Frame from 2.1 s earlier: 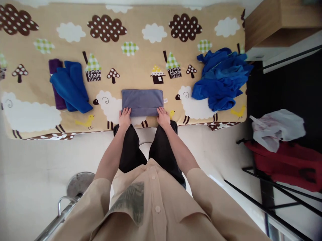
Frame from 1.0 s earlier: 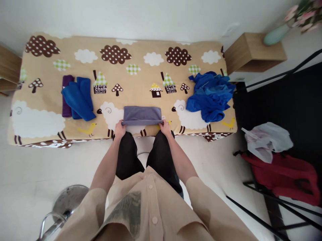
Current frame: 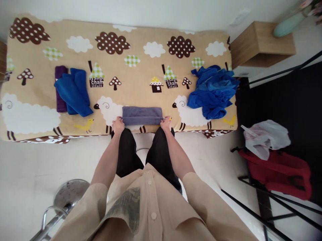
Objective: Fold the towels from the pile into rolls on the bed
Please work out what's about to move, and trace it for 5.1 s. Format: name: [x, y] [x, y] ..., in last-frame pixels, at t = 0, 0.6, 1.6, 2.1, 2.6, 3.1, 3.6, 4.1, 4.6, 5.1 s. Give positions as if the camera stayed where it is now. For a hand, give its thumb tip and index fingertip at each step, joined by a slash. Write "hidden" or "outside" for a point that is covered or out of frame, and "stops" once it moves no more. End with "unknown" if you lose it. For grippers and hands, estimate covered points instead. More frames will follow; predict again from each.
right hand: [162, 121]/[165, 118] [161, 121]/[157, 119] [162, 120]/[160, 114] [162, 117]/[163, 114] [161, 118]/[162, 117] stops

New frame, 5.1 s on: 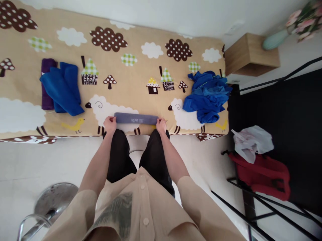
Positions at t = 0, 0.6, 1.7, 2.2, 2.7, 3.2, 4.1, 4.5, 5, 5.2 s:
grey towel with white lettering: [136, 119] [135, 118] [106, 101] [72, 104] [86, 104] [86, 103] [75, 91] [84, 90] [77, 94] [77, 94]
left hand: [115, 117]/[114, 119] [131, 124]/[130, 126] [93, 103]/[92, 99] [64, 107]/[64, 98] [69, 106]/[68, 98] [71, 106]/[69, 98] [88, 105]/[79, 94] [95, 104]/[98, 98] unknown
right hand: [158, 119]/[158, 120] [154, 120]/[154, 115] [113, 119]/[115, 114] unknown

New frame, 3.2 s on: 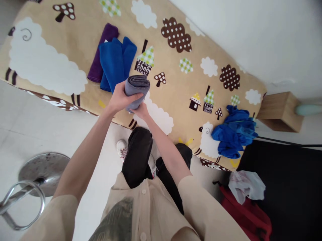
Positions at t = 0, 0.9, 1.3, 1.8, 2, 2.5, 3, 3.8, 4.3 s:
grey towel with white lettering: [136, 90] [137, 74] [136, 74] [128, 75] stops
blue towel: [229, 149] [229, 149] [229, 149] [229, 149] [229, 149] [233, 146] [237, 161] [201, 181] [198, 185]
left hand: [142, 95]/[140, 84] [148, 97]/[144, 81] [143, 94]/[146, 88] unknown
right hand: [131, 109]/[133, 104] [142, 124]/[149, 115] [151, 156]/[152, 145] [194, 147]/[196, 141] [214, 149]/[216, 146] [224, 149]/[224, 147] [208, 162]/[209, 156] [174, 197]/[174, 195] [168, 187]/[167, 186]

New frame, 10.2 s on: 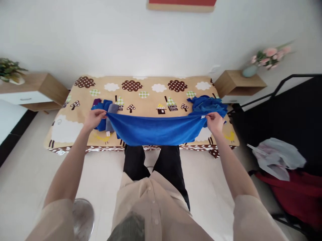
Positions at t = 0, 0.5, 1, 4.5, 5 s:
blue towel: [156, 130] [154, 107] [153, 121] [152, 124] [152, 124]
left hand: [106, 112]/[107, 112] [108, 109]/[109, 108] [119, 133]/[120, 133] [122, 160]/[125, 161] [120, 116]/[123, 114]
right hand: [207, 114]/[208, 115] [203, 110]/[201, 108] [187, 134]/[186, 133] [155, 145]/[159, 138] [154, 139]/[158, 134]

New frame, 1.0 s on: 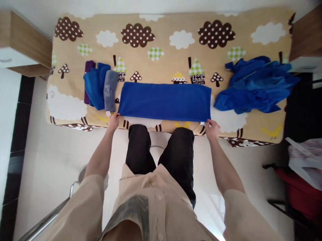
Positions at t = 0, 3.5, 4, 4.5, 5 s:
left hand: [119, 115]/[121, 114] [125, 147]/[128, 147] [119, 92]/[123, 87] [124, 84]/[123, 80] [151, 116]/[147, 109]
right hand: [208, 122]/[207, 120] [162, 135]/[169, 126] [162, 125]/[167, 119] [162, 125]/[167, 119] [167, 123]/[168, 118]

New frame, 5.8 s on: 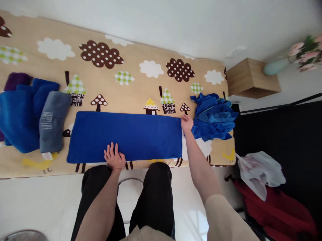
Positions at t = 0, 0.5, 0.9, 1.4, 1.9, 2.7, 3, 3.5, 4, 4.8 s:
right hand: [182, 118]/[183, 115] [172, 128]/[175, 121] [174, 125]/[177, 118] [174, 125]/[177, 118] [174, 126]/[177, 118] [169, 143]/[175, 138] [170, 144]/[176, 139] stops

